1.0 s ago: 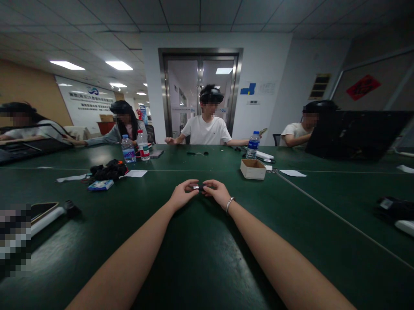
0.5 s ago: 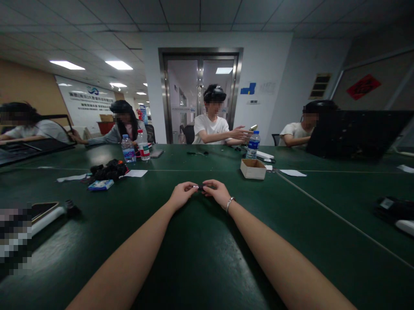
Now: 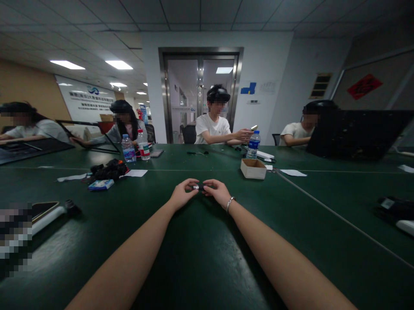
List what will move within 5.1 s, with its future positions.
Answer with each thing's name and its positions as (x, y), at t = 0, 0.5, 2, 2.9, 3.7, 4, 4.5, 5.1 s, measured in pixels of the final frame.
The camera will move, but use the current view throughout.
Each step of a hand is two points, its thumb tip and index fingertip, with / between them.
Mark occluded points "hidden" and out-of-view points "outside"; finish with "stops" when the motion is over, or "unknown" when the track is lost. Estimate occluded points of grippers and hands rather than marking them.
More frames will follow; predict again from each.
small black part with metal threaded end: (199, 187) (200, 188) (200, 190) hidden (322, 205) (321, 205) (320, 206) (329, 214)
left hand: (198, 191)/(198, 183) (199, 188)/(198, 186) (199, 188)/(200, 193) (84, 200)/(75, 195) (94, 200)/(93, 192) (97, 199)/(96, 192) (100, 200)/(99, 193) (104, 199)/(103, 192)
right hand: (204, 188)/(203, 183) (203, 188)/(203, 183) (200, 195)/(199, 190) (320, 199)/(316, 208) (312, 198)/(318, 201) (316, 199)/(311, 201) (311, 203)/(314, 202) (317, 199)/(324, 199)

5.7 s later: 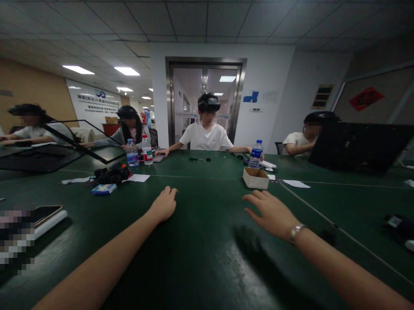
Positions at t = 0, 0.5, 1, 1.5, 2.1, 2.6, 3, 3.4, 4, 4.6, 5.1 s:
left hand: (175, 201)/(179, 194) (204, 199)/(204, 197) (196, 191)/(200, 193) (202, 198)/(201, 193) (202, 191)/(199, 197) (201, 190)/(198, 200) (199, 190)/(200, 191) (202, 196)/(198, 186) (202, 198)/(200, 188) (202, 197)/(200, 188) (200, 193)/(202, 190)
right hand: (247, 209)/(243, 201) (204, 203)/(201, 201) (201, 201)/(201, 196) (207, 193)/(206, 190) (208, 198)/(208, 191) (208, 199)/(208, 191) (208, 195)/(208, 192) stops

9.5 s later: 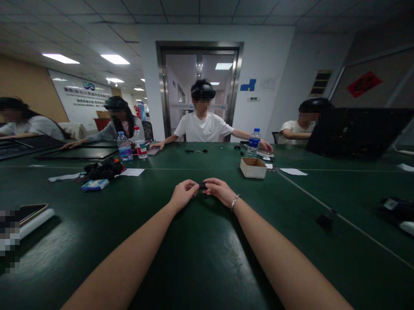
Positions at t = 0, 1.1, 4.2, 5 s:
small black part with metal threaded end: (327, 220) (327, 220) (245, 202) (207, 192)
small black part with metal threaded end: (202, 186) (201, 186) hidden (81, 209)
right hand: (206, 186)/(205, 182) (206, 186)/(205, 182) (240, 205)/(240, 202) (200, 198)/(204, 194)

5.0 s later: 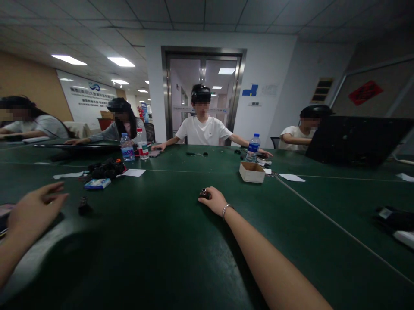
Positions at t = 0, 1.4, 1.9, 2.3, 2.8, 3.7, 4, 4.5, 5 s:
right hand: (199, 200)/(202, 196) (199, 200)/(199, 193) (203, 196)/(203, 189) stops

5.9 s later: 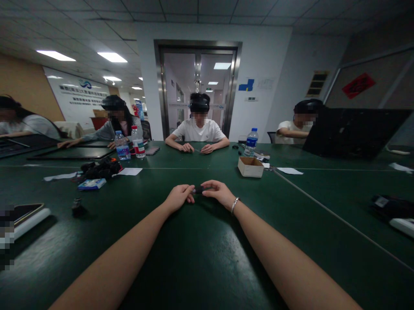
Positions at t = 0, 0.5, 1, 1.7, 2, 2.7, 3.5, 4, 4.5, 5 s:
left hand: (195, 186)/(194, 195) (196, 188)/(195, 194) (195, 187)/(195, 187) (194, 186)/(192, 193) (194, 184)/(193, 192) (194, 186)/(194, 194) (195, 189)/(196, 188) (195, 187)/(195, 186) (196, 191)/(196, 185) (195, 189)/(194, 190)

